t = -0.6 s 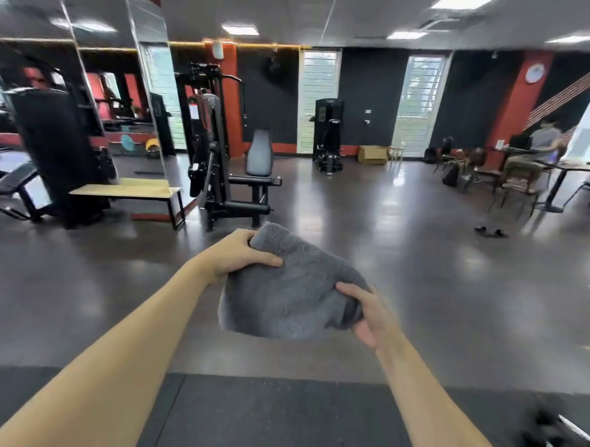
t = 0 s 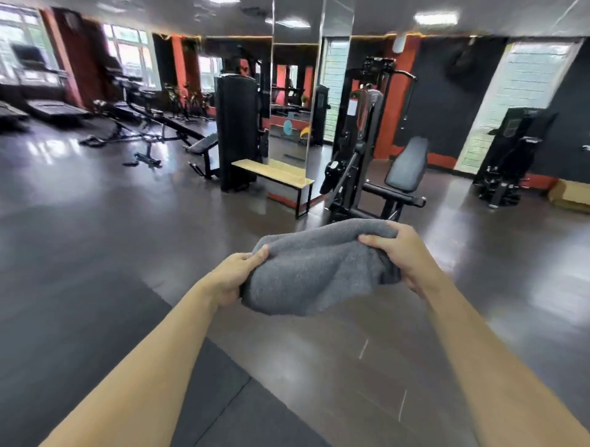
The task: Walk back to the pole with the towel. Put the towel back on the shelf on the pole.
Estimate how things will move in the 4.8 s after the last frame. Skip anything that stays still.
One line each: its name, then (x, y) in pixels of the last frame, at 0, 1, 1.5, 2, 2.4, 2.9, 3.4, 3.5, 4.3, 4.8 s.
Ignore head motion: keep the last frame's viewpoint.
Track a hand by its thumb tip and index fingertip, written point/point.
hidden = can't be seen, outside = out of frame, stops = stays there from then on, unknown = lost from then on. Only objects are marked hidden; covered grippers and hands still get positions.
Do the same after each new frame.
gray towel: (318, 265) (129, 159) (21, 124) outside outside outside outside outside hidden hidden
left hand: (270, 245)/(276, 264) (92, 151)/(89, 153) outside outside outside outside outside outside unknown
right hand: (360, 238)/(359, 229) (158, 157)/(155, 152) (44, 114)/(52, 118) outside outside outside outside outside unknown

